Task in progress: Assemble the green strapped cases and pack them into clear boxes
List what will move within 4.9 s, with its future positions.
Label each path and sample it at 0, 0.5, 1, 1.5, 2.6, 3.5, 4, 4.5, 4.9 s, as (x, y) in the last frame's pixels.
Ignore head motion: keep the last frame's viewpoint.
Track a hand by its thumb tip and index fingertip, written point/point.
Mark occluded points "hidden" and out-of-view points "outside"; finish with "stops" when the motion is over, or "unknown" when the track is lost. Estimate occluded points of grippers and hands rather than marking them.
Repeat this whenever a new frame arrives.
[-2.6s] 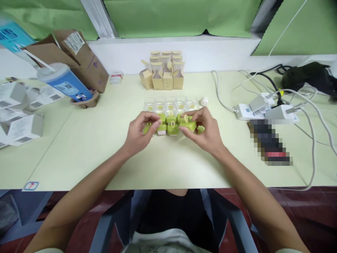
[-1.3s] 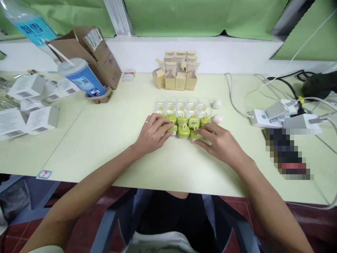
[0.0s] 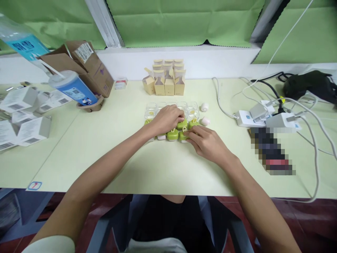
left hand: (181, 118)/(181, 123) (179, 117)/(179, 123) (175, 115)/(177, 117) (169, 124)/(167, 127) (170, 118)/(173, 119) (169, 116)/(173, 121) (169, 110)/(172, 113) (168, 110)/(172, 108) (168, 109)/(172, 110)
right hand: (189, 137)/(186, 138) (191, 135)/(185, 137) (191, 134)/(184, 135) (185, 136)/(183, 134) (192, 128)/(188, 128) (185, 132)/(182, 125) (191, 115)/(187, 115) (187, 119)/(185, 122) (187, 118)/(184, 121)

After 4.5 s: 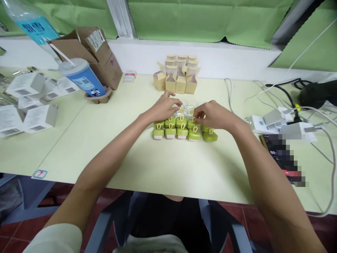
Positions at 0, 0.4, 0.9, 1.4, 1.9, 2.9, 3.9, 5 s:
white rounded earbud case: (217, 109) (217, 109) (217, 109) (217, 109) (217, 109) (217, 109) (217, 109) (236, 110)
left hand: (179, 108)/(182, 106) (179, 108)/(182, 109) (168, 100)/(172, 97) (160, 110)/(159, 104) (160, 108)/(158, 101) (157, 141)/(157, 130) (155, 137)/(160, 130) (210, 138)/(212, 134)
right hand: (198, 120)/(196, 122) (199, 119)/(195, 122) (204, 109)/(198, 110) (195, 109)/(189, 102) (216, 120)/(222, 119) (228, 114)/(221, 109) (223, 112)/(219, 108) (230, 111)/(234, 106)

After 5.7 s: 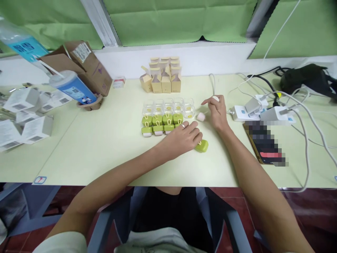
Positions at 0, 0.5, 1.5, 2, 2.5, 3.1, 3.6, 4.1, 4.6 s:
green strapped case: hidden (146, 116) (157, 131) (158, 134) (159, 138) (165, 131) stops
white rounded earbud case: (215, 100) (202, 105) (166, 131) (166, 132) (164, 138) stops
left hand: (192, 133)/(196, 133) (149, 123)/(143, 111) (159, 141)/(156, 120) (161, 143)/(157, 123) (161, 142)/(158, 130) (165, 141)/(161, 138) (166, 142)/(160, 139) (166, 144)/(157, 135) (164, 146)/(156, 136)
right hand: (208, 102)/(202, 105) (187, 116)/(190, 106) (167, 136)/(161, 124) (165, 137)/(160, 127) (167, 140)/(154, 135) (163, 145)/(159, 136) (161, 145)/(160, 138) (160, 144)/(160, 137) (159, 144)/(161, 134)

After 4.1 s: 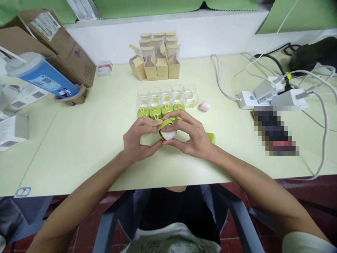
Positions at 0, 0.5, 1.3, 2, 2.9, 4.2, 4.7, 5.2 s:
green strapped case: (166, 126) (169, 126) (170, 124) (163, 120) (165, 131) (193, 108) stops
white rounded earbud case: (168, 134) (170, 133) (170, 131) (163, 123) hidden hidden hidden hidden
left hand: (170, 141)/(159, 131) (167, 143)/(157, 134) (168, 143)/(159, 134) (161, 134)/(157, 121) (172, 139)/(166, 120) (135, 112)/(133, 109) stops
right hand: (163, 143)/(162, 133) (161, 142)/(163, 130) (161, 141)/(161, 130) (169, 139)/(166, 112) (167, 130)/(167, 129) (193, 114)/(187, 106) (193, 113)/(187, 109) (193, 112)/(187, 99)

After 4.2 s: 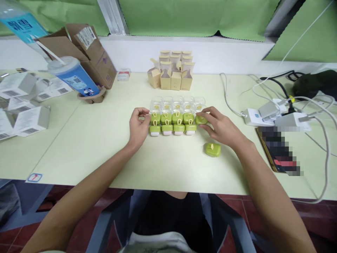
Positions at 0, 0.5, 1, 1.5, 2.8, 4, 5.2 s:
left hand: (149, 116)/(147, 113) (150, 118)/(148, 114) (150, 117)/(148, 114) (150, 117)/(149, 114) (150, 118)/(149, 114) (150, 116)/(149, 114) (186, 147)/(201, 148)
right hand: (201, 124)/(196, 116) (201, 124)/(196, 119) (201, 123)/(196, 111) (201, 123)/(196, 110) (204, 116)/(199, 118) (205, 116)/(199, 117) (214, 111)/(214, 112)

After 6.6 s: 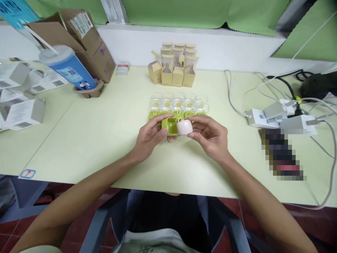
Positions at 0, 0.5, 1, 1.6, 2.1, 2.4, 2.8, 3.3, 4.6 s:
green strapped case: (170, 126) (171, 129) (172, 133) (173, 131) (175, 134) stops
pale pink rounded earbud case: (184, 127) (183, 133) (181, 134) (180, 133) (178, 145) (178, 144) (175, 142) (177, 139) (178, 141)
left hand: (166, 131)/(173, 117) (170, 136)/(176, 117) (174, 142)/(180, 124) (171, 139)/(175, 121) (173, 144)/(174, 129) (173, 143)/(173, 131) (173, 143)/(172, 130) (175, 143)/(173, 130) (177, 145)/(174, 130)
right hand: (187, 137)/(187, 121) (185, 138)/(185, 127) (183, 139)/(183, 128) (180, 144)/(180, 125) (174, 151)/(171, 138) (174, 150)/(170, 140) (174, 145)/(168, 139) (175, 144)/(170, 139) (174, 144)/(171, 135)

